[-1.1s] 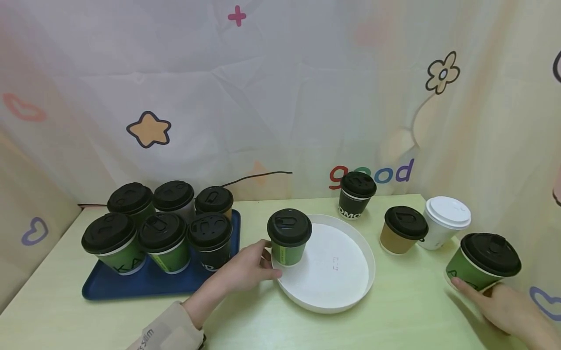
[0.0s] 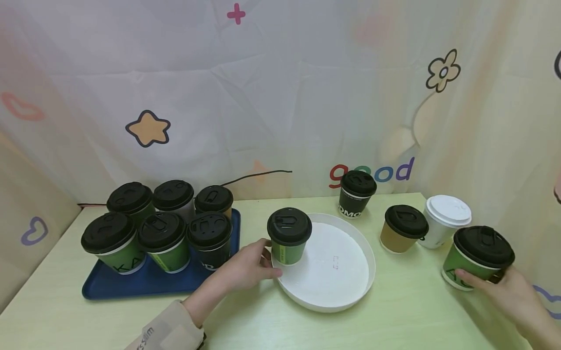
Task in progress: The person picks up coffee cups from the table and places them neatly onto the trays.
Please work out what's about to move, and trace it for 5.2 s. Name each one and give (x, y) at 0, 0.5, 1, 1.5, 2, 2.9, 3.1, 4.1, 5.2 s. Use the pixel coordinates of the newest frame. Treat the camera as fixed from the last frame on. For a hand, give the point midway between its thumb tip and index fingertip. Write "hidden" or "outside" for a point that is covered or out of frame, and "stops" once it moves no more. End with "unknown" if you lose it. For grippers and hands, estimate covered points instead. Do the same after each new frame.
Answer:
green coffee cup with black lid: (477, 258) (451, 250) (403, 238) (357, 221) (332, 223) (321, 215) (319, 212) (314, 210) (314, 211)
right hand: (457, 255) (433, 252) (387, 242) (348, 231) (326, 226) (314, 221) (313, 219) (323, 223) (394, 237)

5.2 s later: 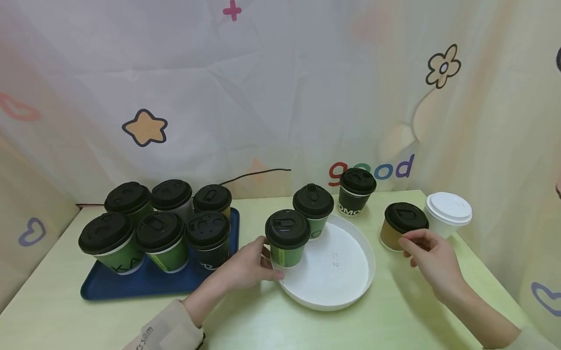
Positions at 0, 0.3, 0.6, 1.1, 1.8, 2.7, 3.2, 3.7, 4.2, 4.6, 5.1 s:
brown coffee cup with black lid: (402, 226) (402, 226) (402, 226) (402, 225) (395, 223) (361, 223) (351, 236) (348, 233) (349, 229) (349, 227) (347, 225)
right hand: (394, 236) (401, 241) (397, 236) (390, 224) (386, 221) (362, 215) (349, 227) (345, 225) (349, 221) (349, 218) (364, 215)

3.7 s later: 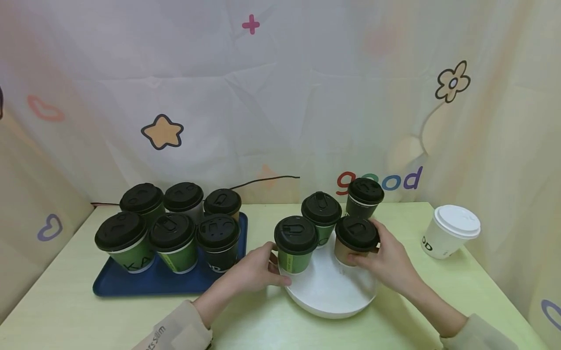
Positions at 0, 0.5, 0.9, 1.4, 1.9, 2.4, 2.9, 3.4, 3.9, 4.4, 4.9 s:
white coffee cup with white lid: (451, 231) (451, 231) (451, 231) (451, 231) (451, 231) (451, 232) (450, 231) (446, 231) (425, 233) (406, 243) (381, 259)
right hand: (352, 233) (356, 229) (356, 226) (371, 224) (444, 220) (449, 218) (451, 220) (448, 217) (426, 220) (406, 232) (380, 247)

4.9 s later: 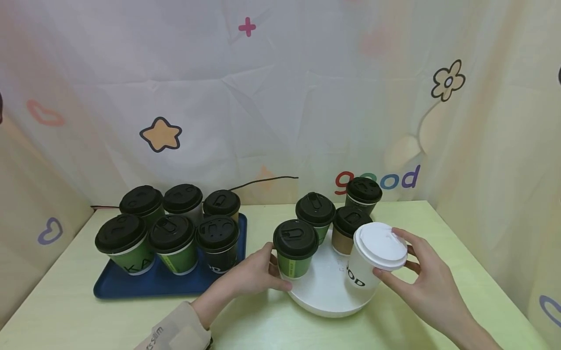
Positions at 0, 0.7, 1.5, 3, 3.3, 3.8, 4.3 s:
white coffee cup with white lid: (374, 256) (370, 260) (352, 225) stops
right hand: (378, 245) (373, 251) (368, 278) (367, 245) (366, 235) (371, 205) (367, 199)

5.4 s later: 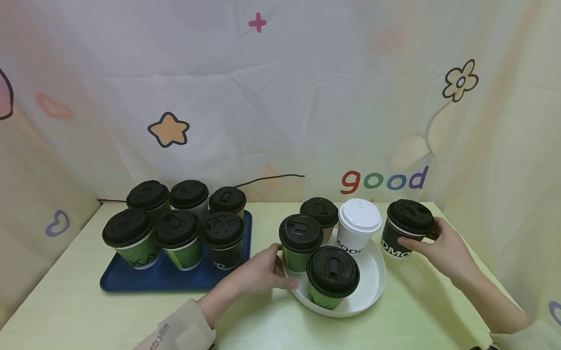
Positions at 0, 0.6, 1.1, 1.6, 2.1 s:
black coffee cup with white lettering: (407, 228) (404, 245) (384, 256) (374, 263) (374, 264)
right hand: (401, 226) (401, 243) (380, 254) (369, 260) (371, 260)

